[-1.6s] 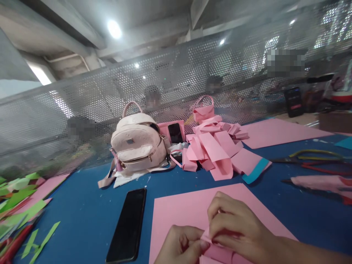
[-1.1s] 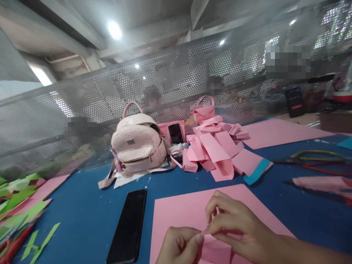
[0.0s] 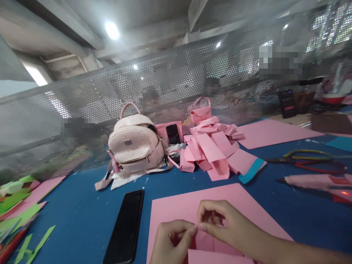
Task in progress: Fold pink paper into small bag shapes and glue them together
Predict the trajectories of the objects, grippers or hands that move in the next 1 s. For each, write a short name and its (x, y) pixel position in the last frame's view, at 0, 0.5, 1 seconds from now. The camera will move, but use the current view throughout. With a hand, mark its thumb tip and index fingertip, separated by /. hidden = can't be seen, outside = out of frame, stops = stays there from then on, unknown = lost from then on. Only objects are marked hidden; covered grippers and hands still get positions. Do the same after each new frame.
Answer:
folded pink paper bag: (212, 251) (203, 235) (207, 243)
left hand: (199, 223)/(202, 242) (185, 208)/(186, 216) (189, 213)/(190, 233)
right hand: (197, 224)/(200, 226) (202, 205)/(213, 210) (202, 209)/(222, 217)

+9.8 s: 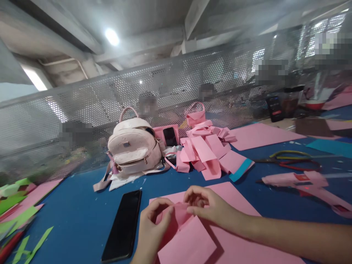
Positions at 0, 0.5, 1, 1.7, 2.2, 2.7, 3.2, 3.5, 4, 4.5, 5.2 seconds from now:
left hand: (174, 206)/(174, 208) (180, 208)/(180, 209) (181, 210)/(181, 213) stops
right hand: (186, 210)/(186, 204) (185, 210)/(188, 211) (190, 216)/(188, 212) (189, 215)/(188, 212) (188, 214)/(188, 212) (189, 217)/(188, 211) (190, 215)/(188, 213) stops

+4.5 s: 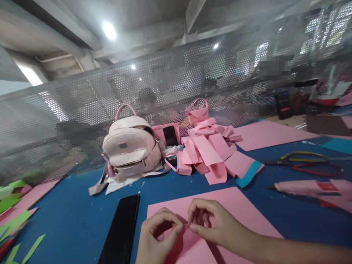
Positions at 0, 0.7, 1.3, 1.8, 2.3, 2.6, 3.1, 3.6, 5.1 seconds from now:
folded pink paper bag: (191, 249) (191, 248) (192, 248) (190, 246) (189, 244) (189, 245) (190, 247) (193, 251) (183, 232)
left hand: (183, 223)/(183, 227) (183, 224)/(184, 227) (184, 224)/(184, 228) (180, 220)/(179, 223) (179, 219)/(177, 222) (181, 220)/(178, 217) (181, 221)/(180, 220) (185, 226)/(185, 230) (169, 209)/(163, 204)
right hand: (192, 227)/(191, 224) (191, 226)/(190, 224) (191, 226)/(190, 223) (189, 233)/(190, 222) (194, 200)/(192, 207) (196, 203)/(190, 204) (188, 231)/(190, 226) (194, 230)/(192, 228) unknown

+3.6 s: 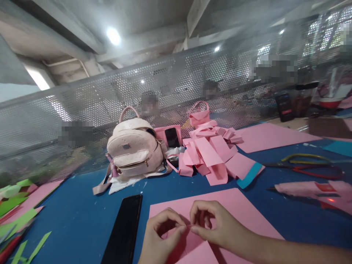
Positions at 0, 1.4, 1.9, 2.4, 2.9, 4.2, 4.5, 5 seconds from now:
folded pink paper bag: (194, 249) (185, 230) (185, 241) (188, 244) (188, 239) (189, 243) stops
pink hot glue gun: (317, 191) (317, 191) (274, 190) (235, 189) (200, 187) (197, 194) stops
left hand: (186, 225)/(186, 228) (171, 208)/(165, 204) (175, 214)/(168, 218) (173, 215)/(172, 217) stops

